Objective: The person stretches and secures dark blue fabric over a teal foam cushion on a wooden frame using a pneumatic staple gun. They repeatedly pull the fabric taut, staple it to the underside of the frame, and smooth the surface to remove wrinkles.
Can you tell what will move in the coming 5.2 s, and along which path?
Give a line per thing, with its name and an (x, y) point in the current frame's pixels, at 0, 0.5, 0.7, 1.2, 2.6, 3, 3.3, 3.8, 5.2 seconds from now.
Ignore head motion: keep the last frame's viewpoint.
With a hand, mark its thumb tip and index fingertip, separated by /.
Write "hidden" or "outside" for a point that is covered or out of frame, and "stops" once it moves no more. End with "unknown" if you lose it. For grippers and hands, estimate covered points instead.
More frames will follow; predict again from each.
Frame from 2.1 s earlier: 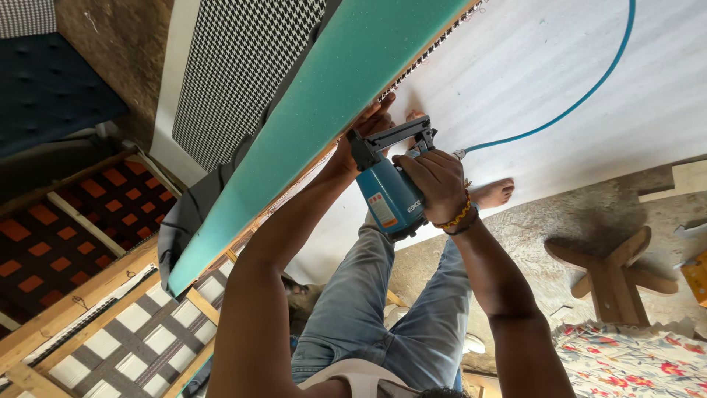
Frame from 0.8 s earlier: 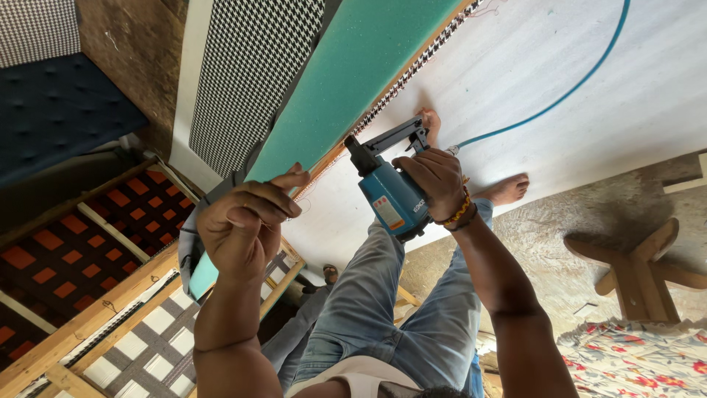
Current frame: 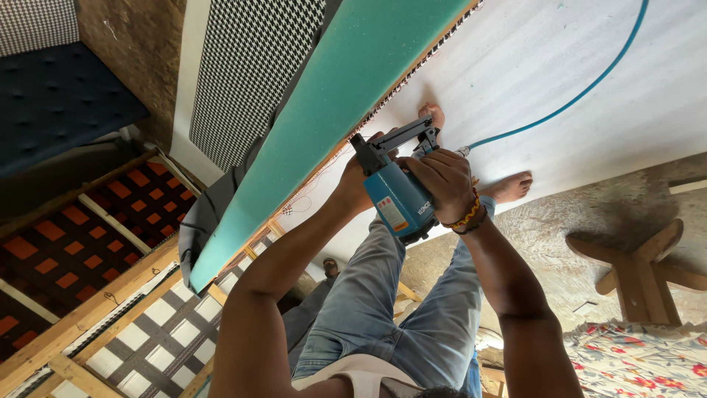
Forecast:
blue pneumatic staple gun: (400, 180) (400, 178) (399, 178) (498, 167) (671, 35) outside hidden hidden hidden
dark blue fabric with grey backing: (224, 192) (224, 192) (224, 192) (224, 192) (224, 192) (224, 192) (224, 192) outside (367, 13)
left hand: (395, 171)/(396, 163) (398, 163)/(403, 150) (399, 162)/(404, 154) (413, 205)/(393, 195) (411, 165)/(415, 166) (499, 176)/(501, 157) (439, 135)/(447, 157) (563, 162)/(564, 154) (600, 136)/(603, 124)
right hand: (403, 180)/(407, 158) (401, 182)/(405, 158) (397, 184)/(403, 160) (483, 185)/(511, 165) (643, 28)/(646, 16) (627, 94)/(631, 85) outside (404, 7)/outside outside

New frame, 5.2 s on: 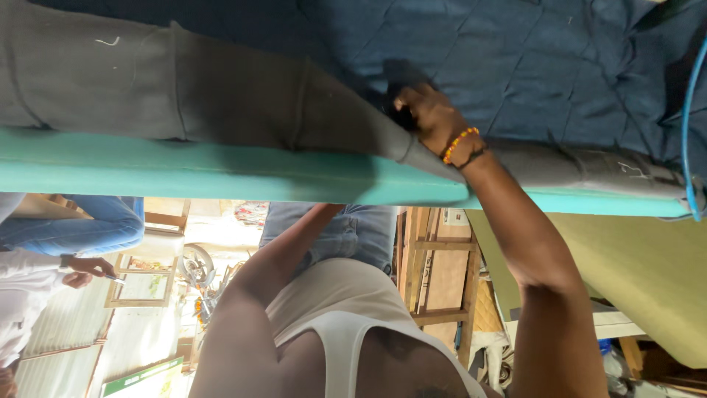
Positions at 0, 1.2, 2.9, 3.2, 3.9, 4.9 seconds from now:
blue pneumatic staple gun: hidden hidden hidden (382, 75) (347, 186) (348, 182)
dark blue fabric with grey backing: (365, 72) (370, 79) hidden hidden (471, 196) (471, 196)
left hand: (374, 171)/(376, 164) (364, 201)/(365, 212) (328, 178)/(328, 170) (301, 165)/(295, 161) (321, 151)/(313, 146) (299, 119)/(294, 75)
right hand: (410, 127)/(400, 107) (407, 109)/(381, 47) unknown

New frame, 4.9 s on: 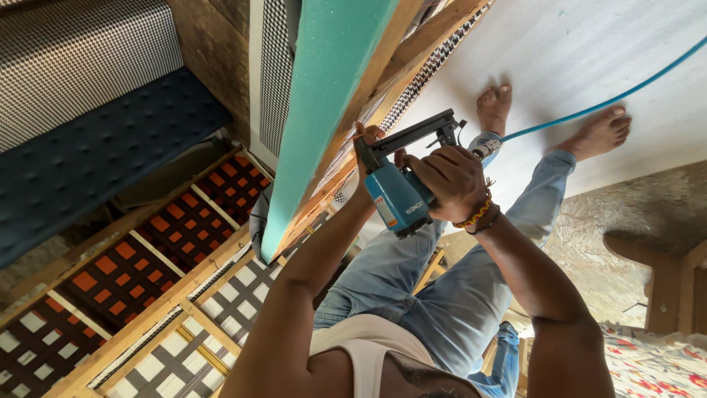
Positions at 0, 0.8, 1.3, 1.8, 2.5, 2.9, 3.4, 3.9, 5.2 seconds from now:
blue pneumatic staple gun: (402, 175) (407, 168) (391, 169) (399, 172) (452, 148) (659, 81) outside outside hidden
dark blue fabric with grey backing: (292, 28) (292, 28) (292, 28) (292, 28) (292, 28) (292, 28) (292, 28) (292, 28) (320, 18)
left hand: (400, 151)/(376, 120) (351, 198)/(345, 164) (336, 185)/(339, 161) (380, 166)/(366, 138) (381, 172)/(375, 143) (453, 179)/(455, 153) (403, 89)/(415, 79) (511, 180)/(508, 164) (667, 161)/(667, 139)
right hand: (415, 187)/(409, 158) (420, 182)/(410, 152) (406, 179)/(395, 154) (417, 187)/(404, 155) (454, 158)/(463, 129) (631, 109)/(639, 94) outside outside (361, 99)/(363, 77)

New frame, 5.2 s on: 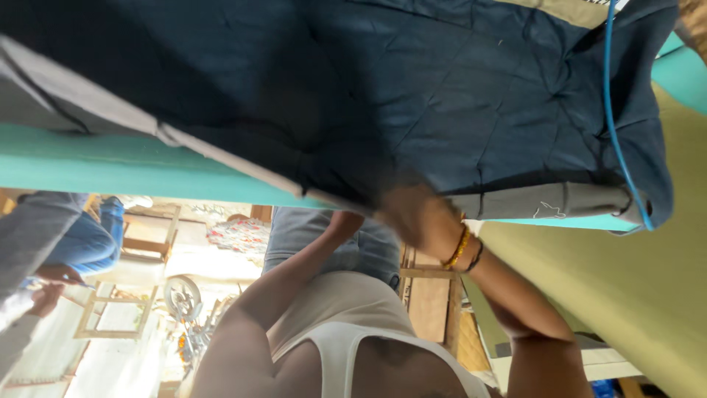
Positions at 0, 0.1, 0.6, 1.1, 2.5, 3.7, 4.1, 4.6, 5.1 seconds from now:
blue pneumatic staple gun: hidden hidden hidden hidden hidden hidden (344, 199) (356, 209) (349, 200)
dark blue fabric with grey backing: (365, 105) (363, 105) (346, 89) (352, 88) (420, 151) stops
left hand: (368, 200)/(369, 190) (369, 199)/(370, 193) (363, 188)/(365, 178) (362, 224)/(363, 228) (348, 185)/(339, 176) (314, 167)/(309, 169) (322, 165)/(318, 167) (331, 172)/(326, 177) (315, 170)/(305, 173)
right hand: (386, 215)/(389, 202) (397, 177)/(397, 168) (390, 124)/(376, 107) (391, 121)/(368, 85) (443, 212)/(442, 211) unknown

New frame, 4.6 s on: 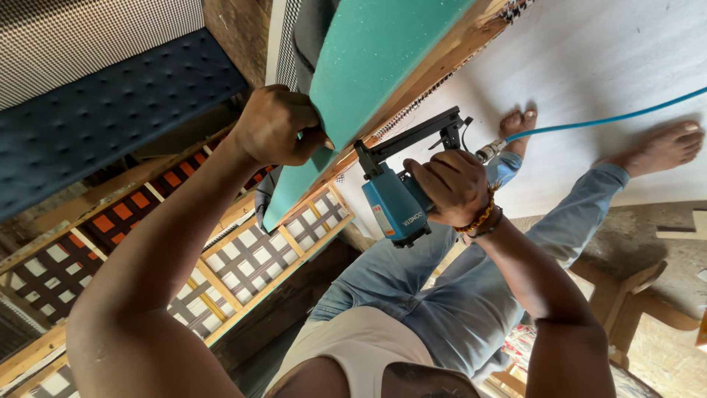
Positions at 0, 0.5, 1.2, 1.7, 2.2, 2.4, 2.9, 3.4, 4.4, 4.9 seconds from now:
blue pneumatic staple gun: (403, 180) (429, 191) (401, 186) (398, 184) (410, 184) (405, 184) (411, 183) (394, 180) (390, 176) (644, 70)
left hand: (321, 128)/(318, 135) (322, 136)/(309, 140) (425, 148)/(404, 112) (424, 151)/(407, 112) (341, 190)/(351, 160) (337, 185)/(344, 163) (366, 199)/(356, 154) (404, 171)/(387, 144) (413, 152)/(400, 125) (383, 144)/(399, 140)
right hand: (408, 187)/(408, 161) (431, 189)/(425, 157) (419, 201)/(425, 164) (415, 186)/(423, 158) (427, 189)/(423, 156) (414, 184)/(409, 159) (427, 182)/(421, 152) (421, 193)/(417, 159) (419, 180)/(421, 157) (623, 100)/(632, 80)

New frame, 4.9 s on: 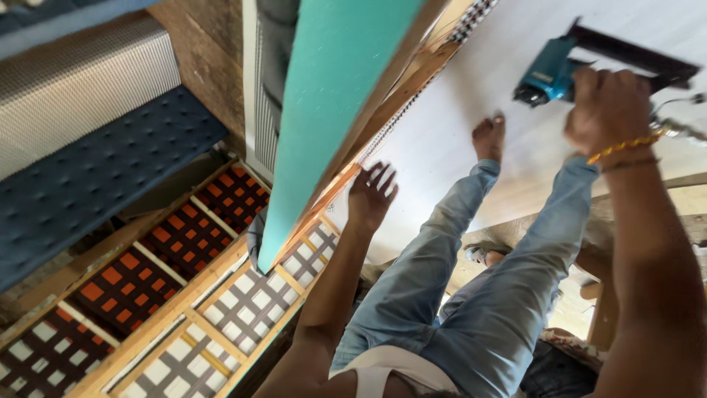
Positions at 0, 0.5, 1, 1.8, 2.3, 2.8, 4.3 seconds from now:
blue pneumatic staple gun: (591, 69) outside outside hidden hidden hidden hidden
dark blue fabric with grey backing: (276, 50) (276, 50) (276, 50) outside (348, 15) (342, 22) (382, 25)
left hand: (365, 171)/(380, 164) (439, 84)/(413, 41) (470, 184)/(467, 167) (623, 213)/(590, 211) outside outside (632, 259)/(604, 262)
right hand: (582, 98)/(585, 79) (700, 56)/outside (596, 201)/(611, 181) (342, 51)/(388, 2) outside outside outside

